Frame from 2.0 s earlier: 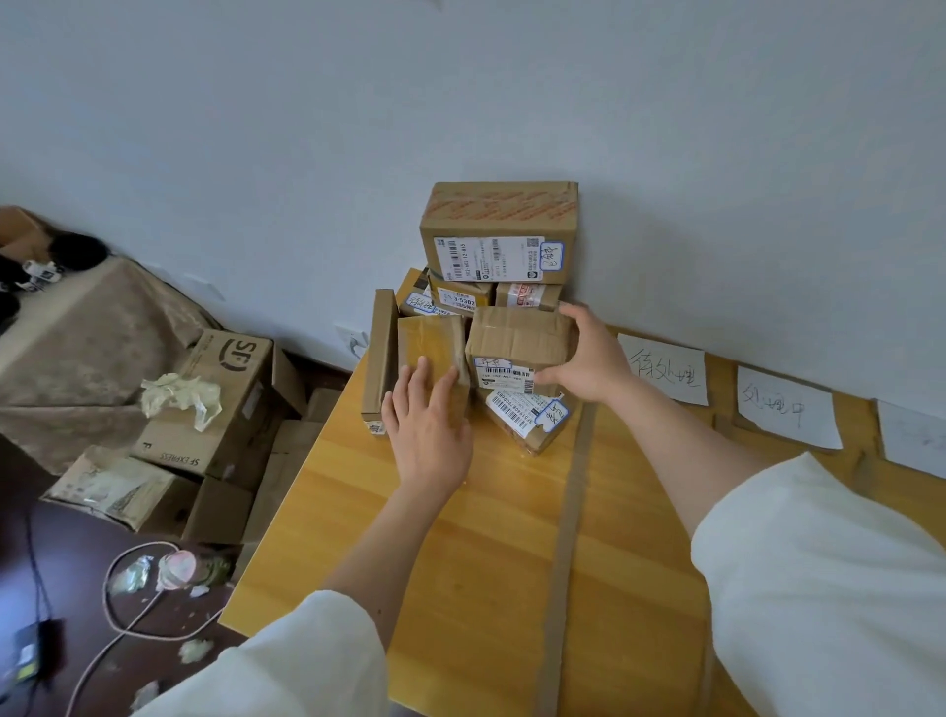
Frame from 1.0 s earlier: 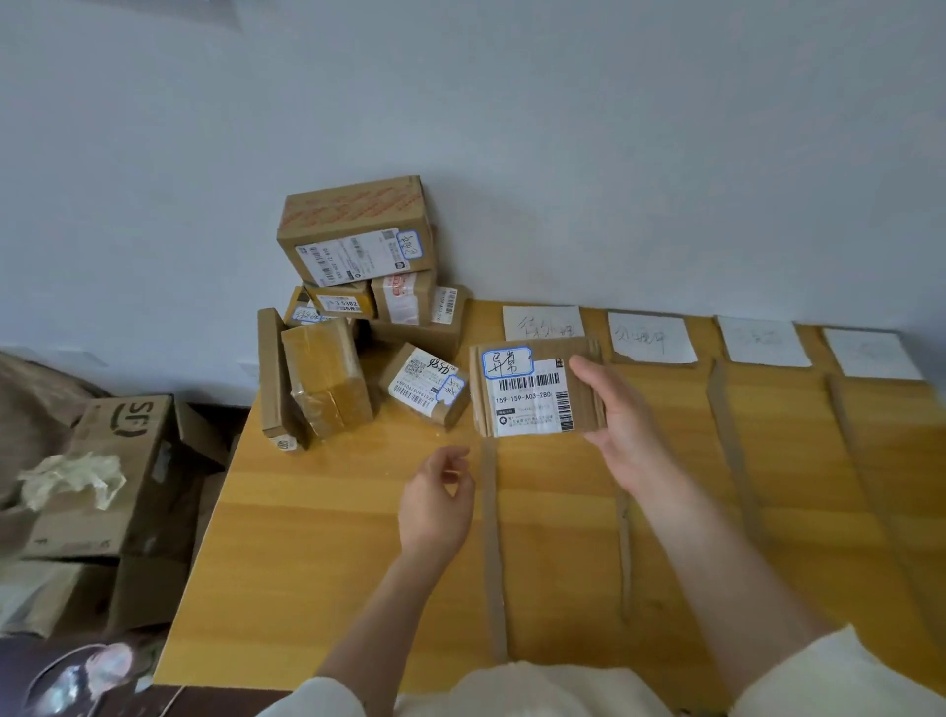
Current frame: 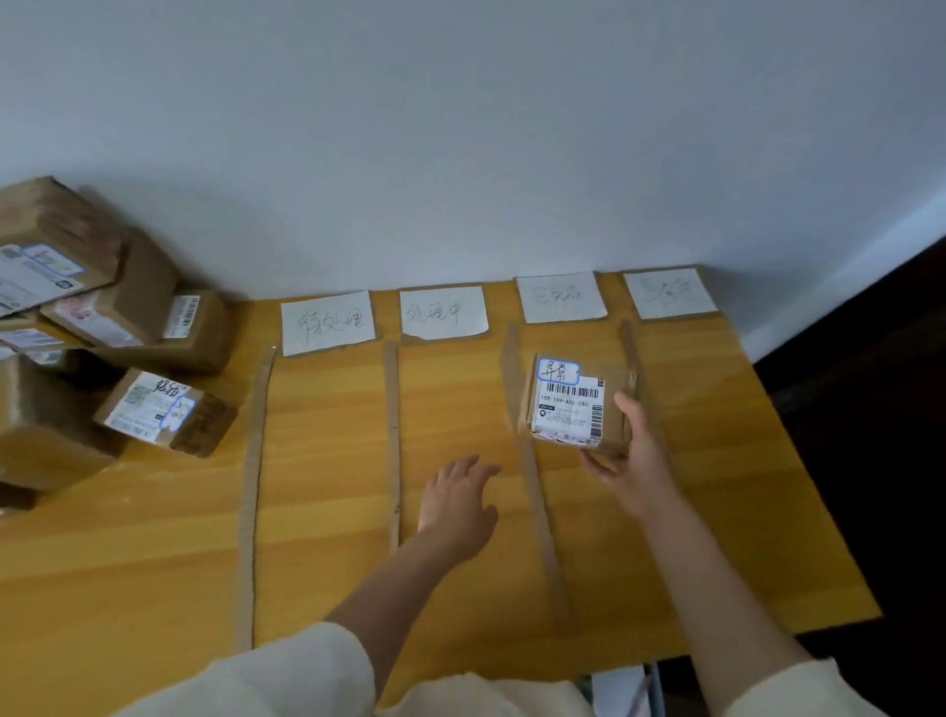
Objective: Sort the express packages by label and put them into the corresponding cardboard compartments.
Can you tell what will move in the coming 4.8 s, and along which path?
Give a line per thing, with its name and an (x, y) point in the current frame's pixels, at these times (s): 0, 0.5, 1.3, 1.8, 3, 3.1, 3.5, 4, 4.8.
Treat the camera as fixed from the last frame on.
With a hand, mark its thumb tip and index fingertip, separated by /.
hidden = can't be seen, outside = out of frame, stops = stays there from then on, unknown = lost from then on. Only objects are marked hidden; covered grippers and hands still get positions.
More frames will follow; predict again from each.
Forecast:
small flat brown box with barcode label: (579, 405) (687, 367) (696, 357) (697, 347) stops
small brown box with black handwritten number: (164, 412) (164, 412) (164, 412) (164, 412) (164, 412) (164, 412) (164, 412) (168, 425) (154, 469)
left hand: (495, 500)/(498, 456) (579, 460)/(588, 426) (580, 459)/(590, 422) (580, 460)/(589, 423) (285, 505)/(293, 487) (236, 510)/(243, 492) (99, 488)/(82, 461) (121, 479)/(103, 450) (48, 500)/(36, 501)
right hand: (607, 399)/(596, 401) (735, 364)/(726, 373) (709, 345)/(762, 348) (698, 340)/(750, 338) (304, 431)/(311, 446) (254, 441)/(266, 451) (160, 434)/(201, 390) (155, 437)/(181, 417) (131, 442)/(164, 414)

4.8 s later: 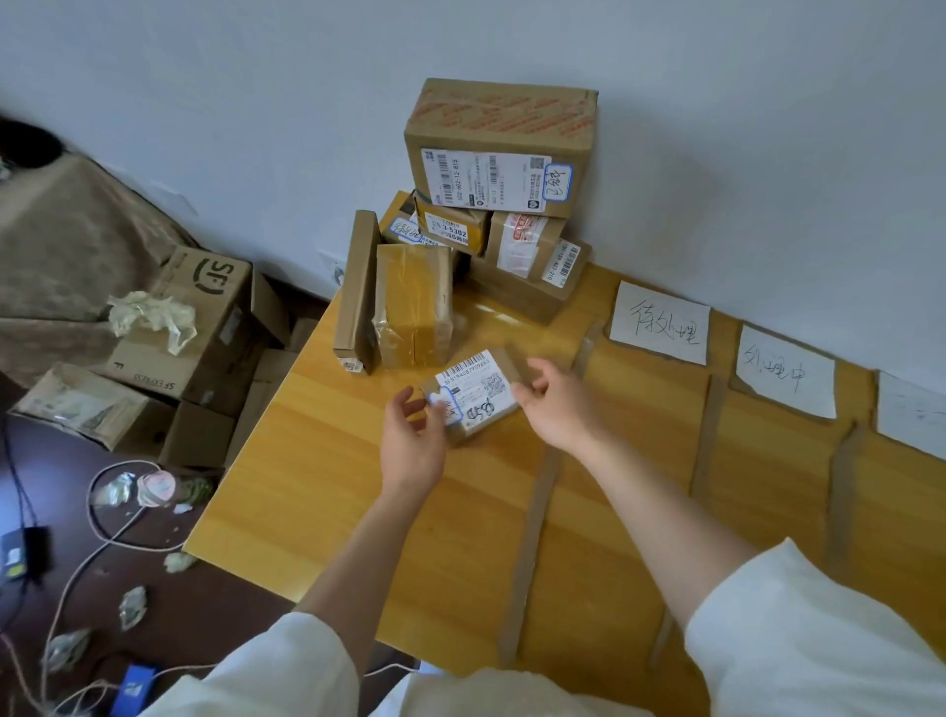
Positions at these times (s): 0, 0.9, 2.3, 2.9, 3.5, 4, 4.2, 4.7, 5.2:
small brown box with black handwritten number: (475, 393) (463, 439) (717, 523) outside outside outside outside stops
left hand: (436, 399)/(410, 386) (417, 439)/(421, 440) (694, 549)/(684, 522) (927, 662)/(896, 616) (945, 659)/(913, 617) (941, 657)/(911, 620) (934, 656)/(903, 621) (795, 619)/(773, 594) (599, 543)/(590, 522)
right hand: (514, 380)/(528, 358) (465, 452)/(497, 438) (800, 587)/(780, 559) outside outside outside outside (902, 611)/(897, 623) (680, 520)/(679, 535)

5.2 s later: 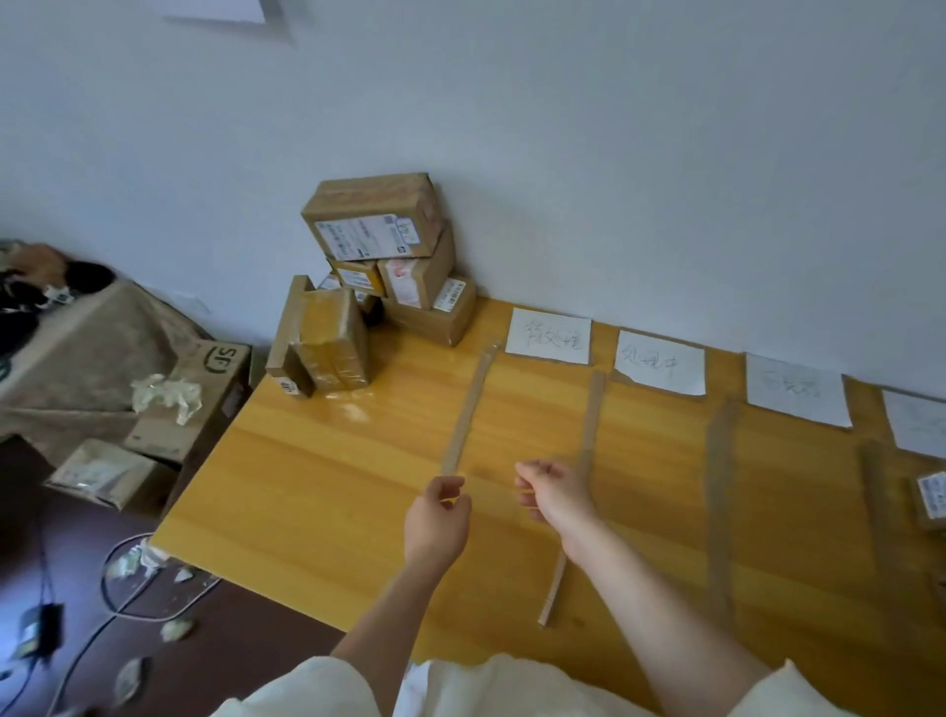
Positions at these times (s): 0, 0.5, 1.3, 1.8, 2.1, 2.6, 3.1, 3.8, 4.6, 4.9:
yellow-taped box with 15H label: (331, 340) (331, 340) (354, 332) (386, 359) (420, 375) (465, 404) (500, 410) (612, 438) (825, 476) (834, 459)
left hand: (463, 493)/(462, 482) (317, 420)/(294, 403) (294, 379)/(283, 350) (293, 391)/(284, 363) (303, 378)/(309, 366) (367, 393)/(394, 399) (434, 430)/(454, 427) (512, 451)/(520, 456) (623, 505)/(619, 496) (618, 496)/(615, 488)
right hand: (520, 462)/(519, 474) (345, 374)/(389, 357) (289, 336)/(338, 303) (363, 342)/(400, 334) (422, 366)/(424, 369) (498, 361)/(479, 380) (510, 408)/(504, 412) (643, 445)/(620, 460) (852, 473)/(822, 503) (837, 443)/(812, 473)

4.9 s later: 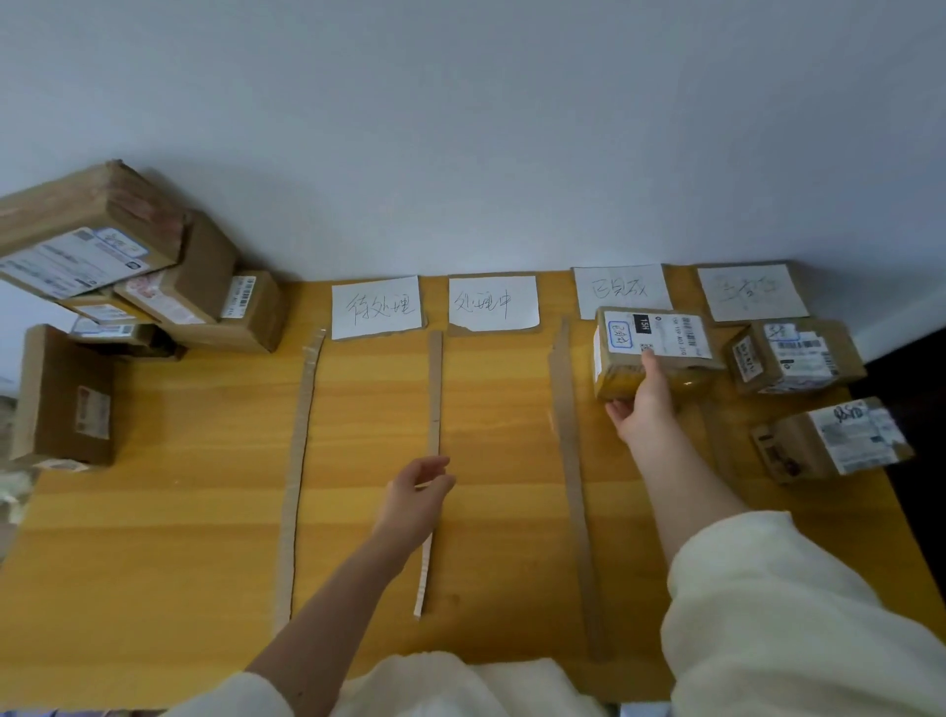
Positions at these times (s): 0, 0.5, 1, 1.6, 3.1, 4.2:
large brown box with red-printed tape: (89, 231) (89, 231) (89, 231) (89, 231) (44, 258) (278, 395)
left hand: (450, 469)/(450, 459) (433, 473)/(433, 461) (308, 483)/(307, 469) (162, 478)/(160, 463) (187, 497)/(182, 472) (184, 458)/(209, 441)
right hand: (640, 346)/(634, 376) (632, 370)/(623, 390) (404, 399)/(400, 403) (154, 307)/(190, 290) (16, 261)/(49, 294) (282, 424)/(277, 429)

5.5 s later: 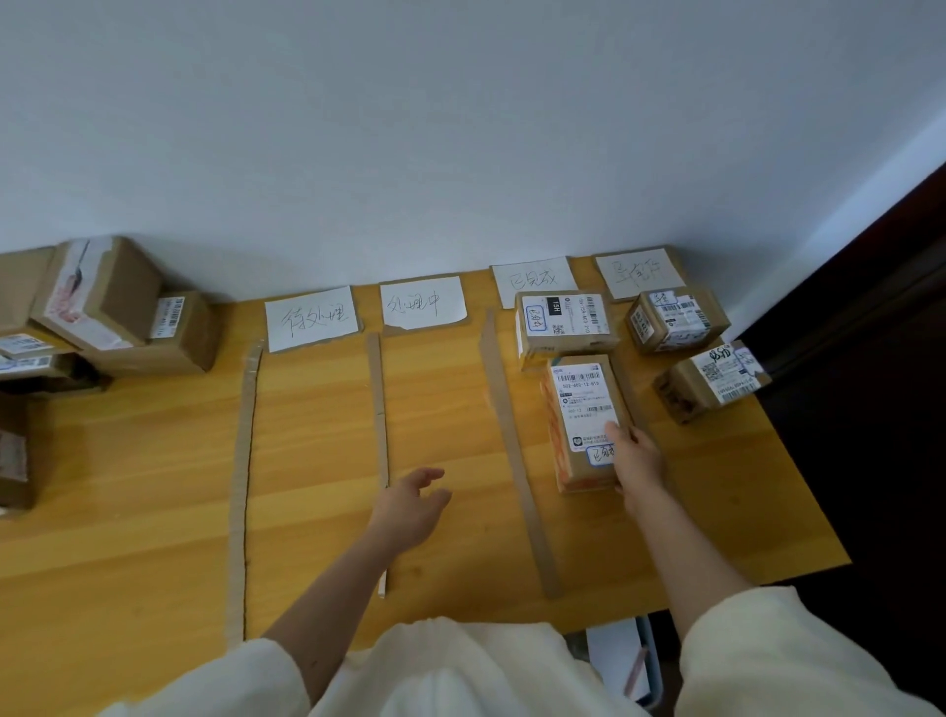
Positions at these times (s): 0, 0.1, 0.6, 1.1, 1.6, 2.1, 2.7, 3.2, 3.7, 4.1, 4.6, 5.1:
brown box with white and red tape: (98, 291) (98, 291) (98, 291) (98, 291) (98, 291) (98, 291) (95, 282) (123, 340) (148, 388) (169, 422) (187, 425) (206, 430)
left hand: (448, 483)/(440, 467) (454, 493)/(446, 473) (458, 512)/(446, 494) (351, 506)/(346, 493) (119, 519)/(120, 505) (58, 467)/(60, 452) (97, 487)/(90, 468) (85, 493)/(88, 481) (51, 443)/(81, 433) (48, 447)/(100, 428) (74, 489)/(127, 453) (139, 538)/(153, 477)
right hand: (608, 426)/(611, 426) (598, 427)/(614, 426) (606, 416)/(634, 407) (384, 449)/(390, 455) (150, 441)/(173, 431) (19, 337)/(80, 290) (20, 314)/(90, 268) (89, 363)/(156, 337) (130, 417)/(170, 394) (217, 428)/(160, 454) (226, 393)/(209, 430) (182, 450)/(180, 456)

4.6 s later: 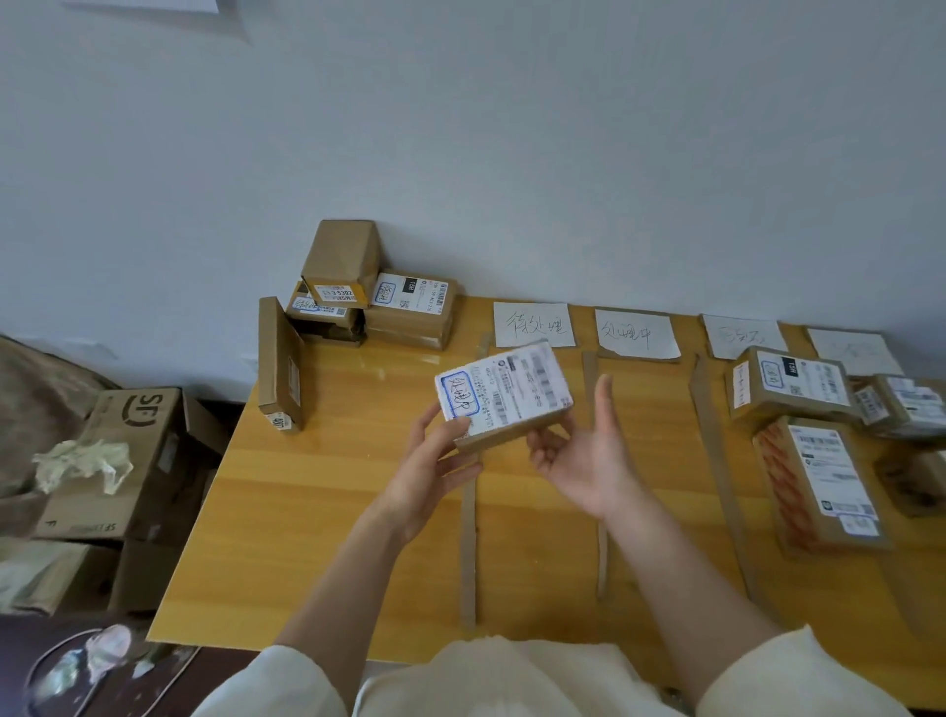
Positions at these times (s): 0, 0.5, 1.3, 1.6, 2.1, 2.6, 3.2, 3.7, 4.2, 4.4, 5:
brown box with white and red tape: (504, 395) (517, 404) (605, 416) (668, 406) (663, 373) (661, 363) stops
plain brown box with yellow-taped end: (341, 262) (341, 262) (341, 262) (341, 262) (341, 262) (341, 262) (341, 262) (341, 262) (341, 259) (345, 258) (412, 308)
left hand: (470, 425)/(461, 406) (504, 480)/(468, 432) (526, 465)/(514, 451) (541, 464)/(524, 447) (552, 466)/(532, 449) (547, 470)/(529, 454) (449, 455)/(436, 441) (366, 439)/(351, 421) (373, 441)/(352, 422) (375, 438)/(355, 422) (382, 448)/(367, 435)
right hand: (589, 377)/(527, 404) (530, 416)/(516, 420) (621, 419)/(605, 426) (676, 397)/(669, 417) (659, 360)/(657, 385) (632, 390)/(623, 406) (497, 407)/(497, 412) (364, 284)/(382, 310) (334, 267)/(354, 297) (341, 271)/(354, 297) (439, 316)/(431, 343)

